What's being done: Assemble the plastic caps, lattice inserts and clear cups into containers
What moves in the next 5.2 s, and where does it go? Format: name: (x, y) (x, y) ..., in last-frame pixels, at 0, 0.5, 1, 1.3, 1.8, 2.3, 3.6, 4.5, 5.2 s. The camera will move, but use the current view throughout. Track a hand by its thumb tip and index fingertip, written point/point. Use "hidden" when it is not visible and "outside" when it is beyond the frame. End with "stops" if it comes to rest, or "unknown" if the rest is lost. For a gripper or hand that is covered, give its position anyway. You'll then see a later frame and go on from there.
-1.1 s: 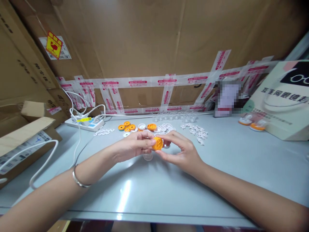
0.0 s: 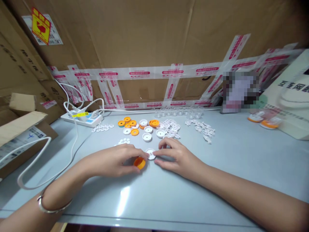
orange plastic cap: (140, 163) (140, 159) (145, 150) (147, 151) (151, 154) (152, 155) (154, 160) stops
white round plastic base: (151, 154) (151, 154) (152, 156) (152, 156) (153, 159) (154, 160) (156, 165) (153, 168) (153, 168)
white lattice insert holder: hidden hidden hidden hidden hidden hidden hidden (158, 147) (153, 139)
left hand: (139, 172)/(152, 161) (138, 166)/(149, 157) (145, 156)/(148, 147) (147, 157)/(149, 149) (154, 161)/(156, 155) (155, 162)/(154, 158) (157, 169)/(159, 159) (156, 155)/(163, 142) (146, 141)/(150, 139)
right hand: (157, 161)/(152, 157) (155, 161)/(150, 146) (153, 161)/(150, 153) (152, 162)/(149, 154) (152, 164)/(150, 153) (154, 163)/(152, 154) (189, 125)/(186, 120) (159, 147)/(157, 145) (168, 125)/(167, 123)

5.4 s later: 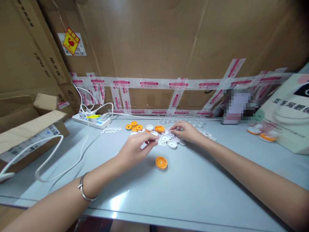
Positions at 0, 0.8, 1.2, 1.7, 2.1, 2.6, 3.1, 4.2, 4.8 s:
white lattice flap: hidden hidden (182, 129) (170, 135) (168, 135) (165, 141) (165, 142) (166, 142) (161, 138)
left hand: (156, 143)/(159, 141) (155, 143)/(160, 142) (156, 143)/(159, 142) (158, 144)/(160, 145) (158, 146)/(159, 145) (159, 146)/(159, 146) (163, 147)/(160, 142) (162, 142)/(161, 147) (158, 140)/(156, 143)
right hand: (171, 131)/(170, 132) (182, 130)/(177, 128) (180, 129)/(178, 130) (170, 137)/(167, 134) (170, 137)/(168, 131) (166, 147)/(164, 136) (167, 145)/(164, 138) (169, 146)/(169, 139) (180, 138)/(181, 139)

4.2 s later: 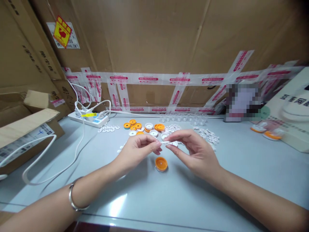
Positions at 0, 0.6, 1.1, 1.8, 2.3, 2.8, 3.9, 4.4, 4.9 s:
orange plastic cap: (161, 164) (161, 164) (161, 164) (161, 164) (161, 164) (161, 164) (161, 164) (161, 164) (159, 155)
white lattice insert holder: (164, 143) (159, 138) (160, 139) (163, 142) (164, 145) (164, 148) (165, 146) (169, 140) (162, 148)
white lattice flap: (166, 142) (161, 138) (161, 139) (164, 143) hidden hidden hidden hidden hidden
white lattice flap: hidden hidden hidden (174, 132) (167, 144) (166, 147) (166, 146) (171, 138) (163, 146)
left hand: (162, 143)/(161, 149) (158, 140)/(155, 143) (158, 141)/(155, 145) (158, 145)/(159, 146) (159, 148)/(160, 149) (158, 147)/(160, 151) (163, 151)/(165, 147) (166, 165)/(162, 146) (162, 161)/(159, 155)
right hand: (169, 147)/(170, 140) (181, 138)/(182, 138) (183, 133)/(185, 133) (174, 136)/(170, 128) (167, 149)/(163, 140) (166, 151)/(164, 143) (165, 152)/(164, 140) (169, 139)/(172, 134) (164, 149)/(160, 145)

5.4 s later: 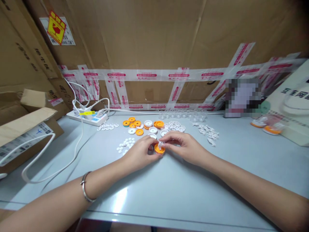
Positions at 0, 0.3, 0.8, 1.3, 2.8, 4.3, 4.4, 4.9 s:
orange plastic cap: (160, 149) (159, 149) (159, 149) (159, 149) (158, 150) (160, 143) (162, 141) (168, 156)
white round plastic base: hidden hidden hidden hidden hidden (157, 146) (159, 145) (165, 162)
white lattice insert holder: (160, 145) (160, 146) (160, 147) (160, 145) (159, 146) (163, 138) (165, 136) (170, 147)
white lattice flap: (161, 144) (160, 145) (160, 145) (160, 144) hidden hidden hidden (170, 146)
clear plastic cup: hidden hidden hidden hidden (160, 144) (164, 136) (166, 135) (171, 145)
left hand: (162, 154)/(162, 148) (162, 154)/(162, 149) (163, 157)/(161, 150) (163, 156)/(160, 151) (162, 155)/(157, 150) (167, 149)/(168, 139) (168, 147)/(169, 136) (165, 152)/(173, 159)
right hand: (162, 146)/(158, 145) (162, 145)/(159, 147) (161, 147)/(158, 149) (189, 111)/(185, 109) (162, 149)/(158, 146) (164, 139)/(168, 136) (166, 138)/(169, 134) (176, 147)/(174, 141)

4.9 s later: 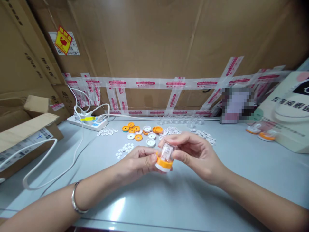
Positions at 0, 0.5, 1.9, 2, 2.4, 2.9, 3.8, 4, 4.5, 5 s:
orange plastic cap: (165, 162) (159, 150) (165, 154) (166, 154) (166, 154) (163, 155) (164, 162) (163, 157) stops
white round plastic base: (163, 168) (156, 153) (166, 158) (167, 159) (167, 159) (160, 157) (162, 166) (162, 162) stops
white lattice insert holder: (167, 153) (164, 145) (166, 146) (166, 147) (166, 148) (167, 151) (168, 156) (166, 149) stops
clear plastic cup: (168, 151) (165, 144) (166, 145) (167, 146) (167, 147) (169, 151) (170, 154) (167, 148) stops
left hand: (162, 158)/(170, 165) (167, 153)/(166, 147) (168, 154)/(170, 152) (169, 155)/(171, 153) (166, 154)/(169, 151) (169, 161)/(170, 151) (164, 159)/(170, 162) (164, 155)/(169, 157) stops
right hand: (173, 154)/(171, 148) (165, 146)/(169, 145) (163, 156)/(157, 138) (163, 157)/(157, 140) (162, 156)/(157, 142) (162, 148)/(168, 151) (174, 160)/(160, 156) (170, 152)/(165, 135) (168, 145)/(163, 140) (169, 148)/(163, 142)

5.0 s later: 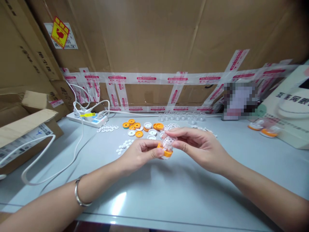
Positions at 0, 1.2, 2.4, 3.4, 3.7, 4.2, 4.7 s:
orange plastic cap: (166, 152) (165, 148) (163, 144) (164, 140) (215, 110) hidden hidden
white round plastic base: (165, 157) (164, 152) (163, 148) (163, 143) (214, 113) hidden hidden
white lattice insert holder: (168, 144) (165, 140) (164, 136) (165, 133) (218, 104) hidden hidden
white lattice flap: (168, 142) (165, 139) (164, 135) hidden hidden hidden hidden
clear plastic cup: (168, 142) (165, 139) (164, 135) (165, 132) (219, 104) hidden hidden
left hand: (167, 151)/(171, 152) (166, 146)/(169, 149) (166, 154)/(166, 144) (164, 147)/(157, 135) (160, 140)/(156, 136) (150, 130)/(150, 128) (113, 116)/(113, 116)
right hand: (171, 144)/(165, 138) (168, 135)/(168, 137) (165, 150)/(164, 131) (163, 144)/(165, 129) (209, 111)/(220, 102) unknown

